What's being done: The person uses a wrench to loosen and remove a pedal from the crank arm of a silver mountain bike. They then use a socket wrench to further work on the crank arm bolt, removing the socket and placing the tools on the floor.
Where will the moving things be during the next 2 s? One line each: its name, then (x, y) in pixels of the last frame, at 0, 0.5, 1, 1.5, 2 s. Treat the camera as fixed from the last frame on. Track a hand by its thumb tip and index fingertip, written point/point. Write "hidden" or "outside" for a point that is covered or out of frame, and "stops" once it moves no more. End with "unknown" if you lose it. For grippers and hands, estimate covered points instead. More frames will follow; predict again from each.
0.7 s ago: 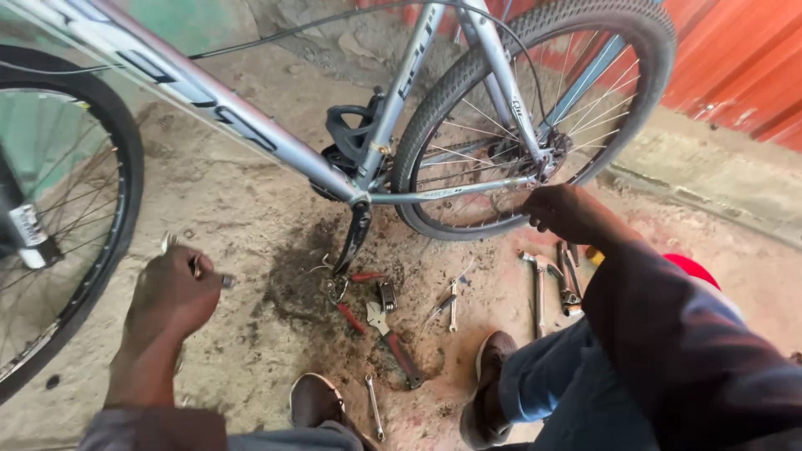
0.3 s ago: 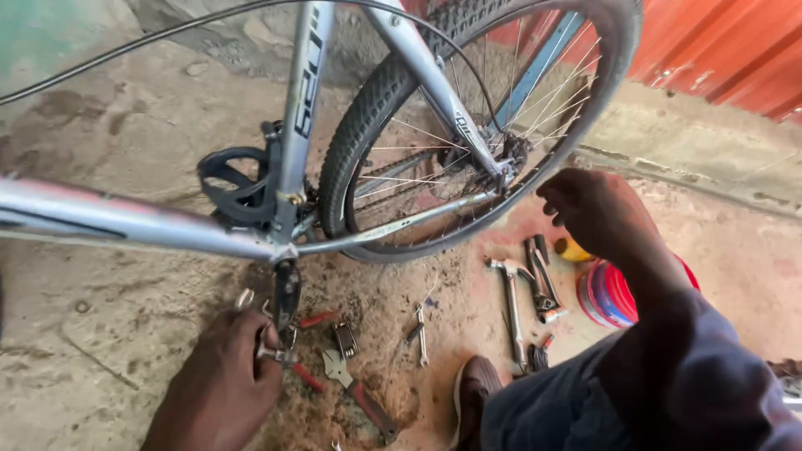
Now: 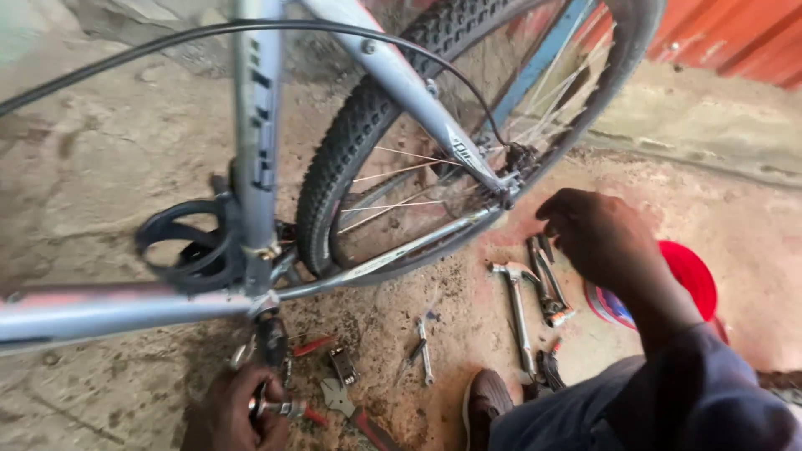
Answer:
metal socket wrench: (259, 398) (264, 394) outside outside outside
black folding multi-tool: (342, 366) (342, 366) (342, 366) (320, 374) (367, 343)
left hand: (263, 418)/(271, 397) (269, 429)/(276, 398) outside outside outside
right hand: (552, 222)/(540, 225) (605, 270)/(587, 260) (453, 366)/(448, 361) (337, 357)/(357, 357) (374, 418)/(382, 401)

